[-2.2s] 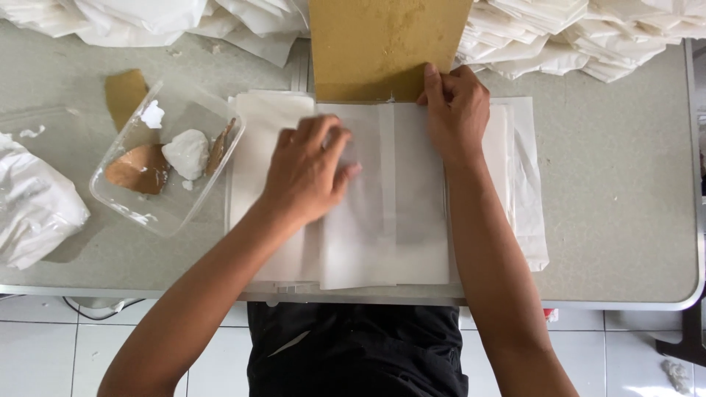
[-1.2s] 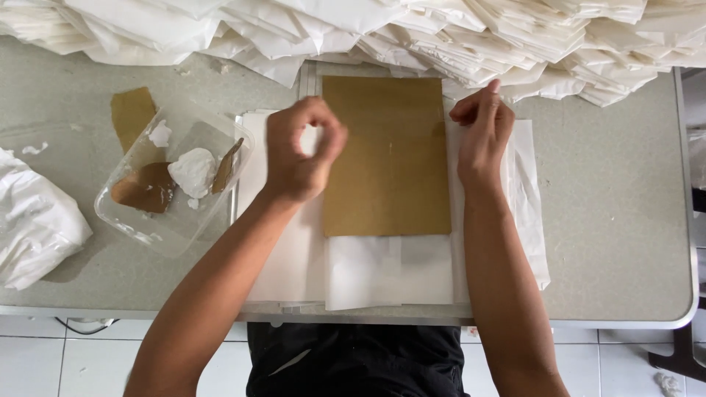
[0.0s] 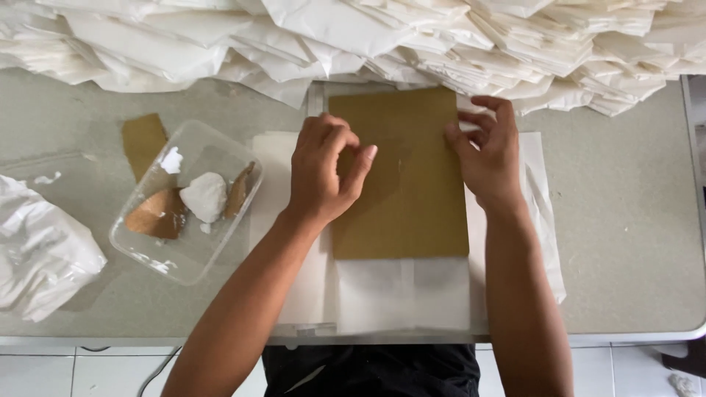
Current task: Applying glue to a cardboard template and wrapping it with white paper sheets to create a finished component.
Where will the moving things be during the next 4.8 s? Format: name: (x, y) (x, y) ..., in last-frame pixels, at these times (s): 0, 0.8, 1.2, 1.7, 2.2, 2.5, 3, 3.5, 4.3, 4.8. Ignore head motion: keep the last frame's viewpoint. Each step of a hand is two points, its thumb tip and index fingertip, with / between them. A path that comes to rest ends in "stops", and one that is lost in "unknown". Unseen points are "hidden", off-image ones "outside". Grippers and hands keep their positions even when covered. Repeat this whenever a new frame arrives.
folded brown cardboard template: (399, 176) (348, 190) (373, 225) (399, 224) (393, 227) (396, 231) (394, 275) (385, 265) stops
folded white paper sleeve: (403, 293) (416, 317) (494, 161) (447, 104) (408, 100) (403, 103) (391, 147) (384, 150) (384, 144) (371, 137)
left hand: (372, 148)/(355, 156) (299, 126)/(328, 125) (332, 134)/(350, 136) (350, 150)/(350, 147) (334, 145)/(323, 155) (338, 131)/(332, 149) (328, 125)/(326, 144) (335, 132)/(303, 92) (384, 185)/(375, 165) (389, 191)/(400, 172)
right hand: (453, 125)/(474, 103) (396, 91)/(393, 59) (268, 143)/(268, 144) (269, 273)/(281, 267) (294, 287)/(314, 259) (300, 284)/(328, 267) (297, 328)/(332, 312) (287, 324)/(320, 292) (311, 323)/(318, 278) (429, 131)/(436, 136)

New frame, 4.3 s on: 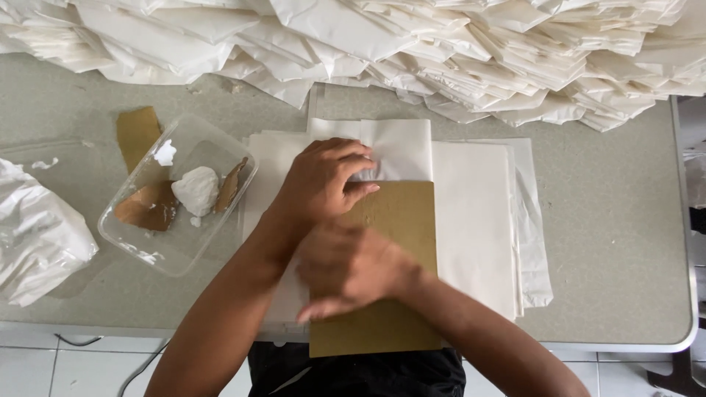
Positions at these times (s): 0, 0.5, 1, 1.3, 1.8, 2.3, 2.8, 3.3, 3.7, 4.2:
folded white paper sleeve: (381, 149) (368, 141) stops
left hand: (378, 188)/(371, 169) (383, 195)/(394, 176) (398, 235)/(425, 197) (416, 226)/(427, 191) (419, 226)/(429, 187) (416, 226)/(424, 189) (416, 225)/(427, 186) (415, 225)/(429, 185) (415, 224)/(428, 185) (415, 221)/(422, 186)
right hand: (300, 319)/(309, 276) (424, 138)/(431, 143) (446, 127)/(442, 129) (447, 130)/(444, 132) (436, 132)/(440, 135) (433, 163)/(445, 136) (432, 163)/(448, 149) (434, 132)/(448, 139) (433, 135)/(441, 135) (431, 176)/(441, 179)

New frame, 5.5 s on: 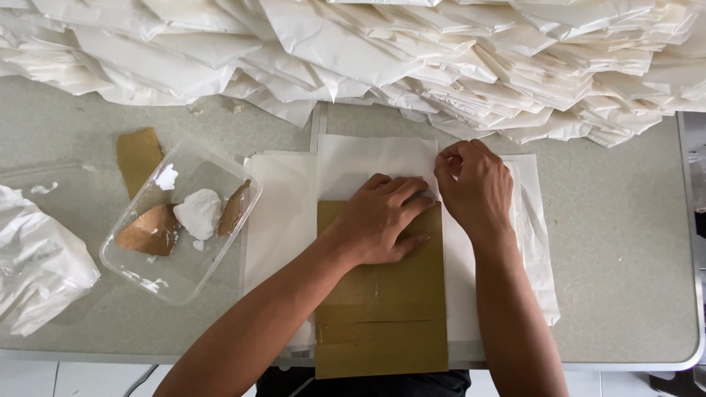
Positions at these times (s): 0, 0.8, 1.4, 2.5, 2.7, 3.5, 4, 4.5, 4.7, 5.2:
folded white paper sleeve: (377, 163) (377, 163) (377, 163) (377, 156) (383, 160) (383, 162) (397, 158) (384, 160) stops
left hand: (422, 238)/(427, 206) (418, 250)/(430, 205) (421, 228)/(430, 194) (417, 213)/(409, 180) (401, 205)/(379, 176) (347, 183)/(329, 149) (383, 188)/(388, 159) (371, 177)/(372, 157) (371, 176)/(367, 152) (381, 178)/(366, 134)
right hand: (445, 162)/(446, 165) (431, 200)/(446, 176) (445, 176)/(451, 170) (417, 143)/(416, 145) (418, 145)/(417, 147) (422, 148)/(417, 146) (416, 145)/(417, 144) (395, 161)/(400, 150) (391, 164)/(397, 144) (395, 164)/(403, 131)

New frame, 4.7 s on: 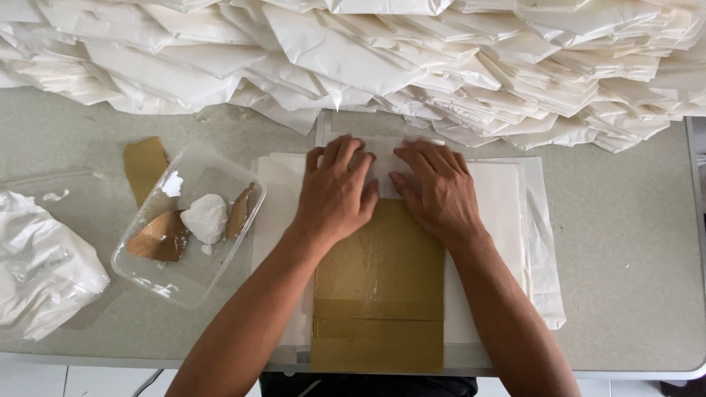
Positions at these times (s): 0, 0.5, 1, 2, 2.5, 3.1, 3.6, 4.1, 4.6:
left hand: (373, 183)/(369, 159) (382, 185)/(368, 141) (382, 183)/(365, 134) (373, 178)/(364, 137) (367, 172)/(367, 159) (366, 167)/(370, 163) (360, 165)/(370, 161) (359, 162)/(368, 148) (358, 165)/(370, 143)
right hand: (393, 171)/(399, 151) (396, 171)/(405, 138) (400, 172)/(406, 141) (410, 160)/(408, 150) (407, 164)/(410, 161) (413, 165)/(409, 166) (417, 164)/(415, 164) (390, 163)/(397, 152) (377, 148)/(386, 155)

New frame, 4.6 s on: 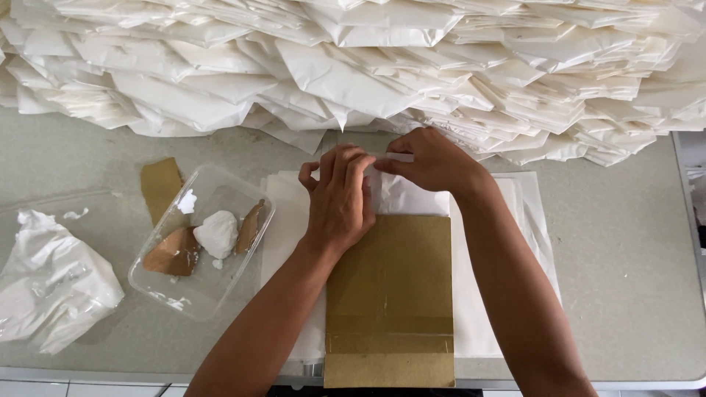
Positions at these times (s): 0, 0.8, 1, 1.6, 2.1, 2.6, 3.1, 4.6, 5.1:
folded brown cardboard template: (389, 300) (389, 300) (389, 300) (388, 292) (387, 291) (390, 287) (390, 280) stops
folded white paper sleeve: (393, 190) (392, 190) (386, 178) (372, 187) (369, 179) (371, 179) (371, 178) (394, 177) (395, 182)
left hand: (363, 180)/(374, 159) (377, 183)/(374, 169) (405, 216)/(399, 213) (418, 263)/(419, 234) (399, 259)/(425, 226) (397, 250)/(413, 215) (364, 245)/(362, 215) (374, 199)/(376, 195) (380, 207)/(388, 208)
right hand: (381, 164)/(389, 170) (390, 204)/(376, 159) (394, 188)/(379, 152) (388, 209)/(380, 186) (383, 194)/(381, 162) (395, 199)/(388, 165) (392, 198)/(389, 174) (421, 201)/(425, 191) (428, 206)/(423, 202)

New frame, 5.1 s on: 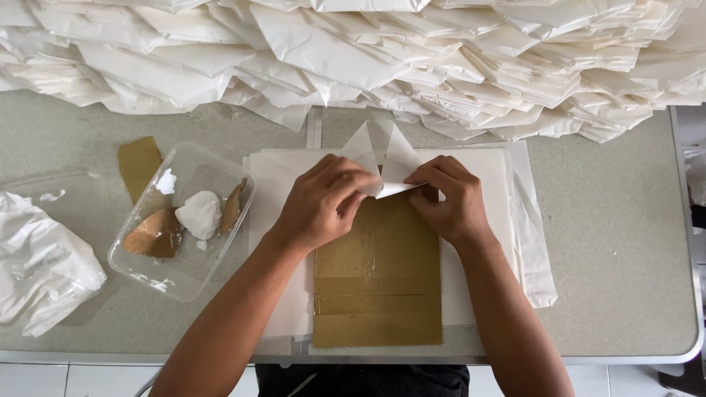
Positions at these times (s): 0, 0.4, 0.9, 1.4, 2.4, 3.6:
left hand: (365, 187)/(373, 187) (348, 176)/(352, 175) (330, 174)/(335, 170) (353, 177)/(351, 172) (338, 174)/(338, 171) (327, 195)/(337, 193)
right hand: (416, 185)/(411, 182) (417, 180)/(416, 173) (422, 177)/(422, 165) (390, 174)/(404, 160) (404, 174)/(414, 164) (423, 189)/(412, 190)

